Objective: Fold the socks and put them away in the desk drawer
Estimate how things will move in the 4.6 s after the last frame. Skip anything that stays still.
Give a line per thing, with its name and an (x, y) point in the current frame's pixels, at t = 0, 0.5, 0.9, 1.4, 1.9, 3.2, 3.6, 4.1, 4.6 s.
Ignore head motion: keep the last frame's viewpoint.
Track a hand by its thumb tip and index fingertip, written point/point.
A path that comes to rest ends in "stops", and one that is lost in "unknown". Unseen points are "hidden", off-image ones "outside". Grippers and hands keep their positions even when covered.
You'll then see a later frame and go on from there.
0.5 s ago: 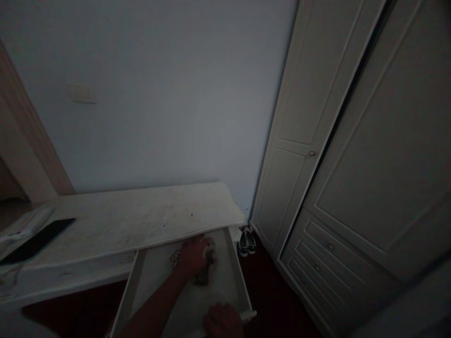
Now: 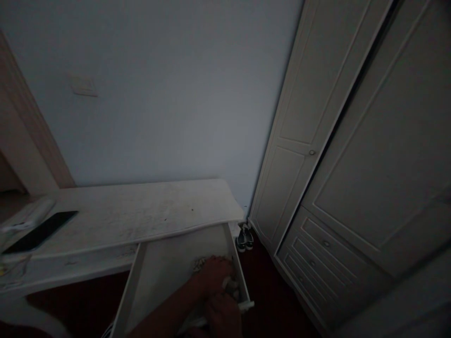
patterned cleaning cloth: (215, 280) (190, 284) (170, 287) (162, 261) (216, 269) (204, 249) (201, 279) (163, 259) (153, 279)
white desk drawer: (184, 279) (184, 279) (184, 279) (184, 279) (184, 279) (184, 279) (184, 279) (184, 279) (188, 259)
right hand: outside/(204, 312) (185, 332)/(205, 311) (188, 325)/(207, 311) (195, 309)/(207, 310) (198, 301)/(207, 309) (203, 298)/(208, 310) (201, 303)/(206, 311) (202, 303)/(209, 311) (187, 299)/(204, 286)

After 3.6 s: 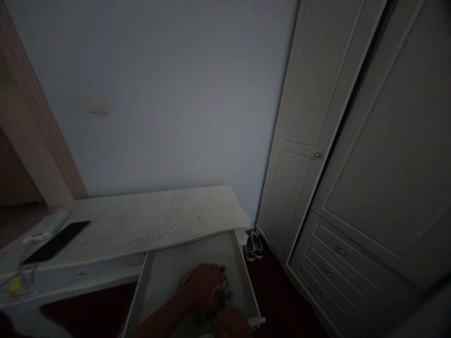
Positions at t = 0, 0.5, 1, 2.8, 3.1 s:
patterned cleaning cloth: (209, 290) (170, 270) (160, 290) hidden (172, 312)
white desk drawer: (194, 288) (194, 288) (195, 269) (192, 266) (192, 267)
left hand: (219, 308)/(223, 283) (182, 263)/(182, 247) (174, 263)/(182, 249) unknown
right hand: (210, 317)/(215, 326) (210, 317)/(218, 326) (194, 312)/(212, 298) (221, 283)/(224, 273) (222, 283)/(224, 274)

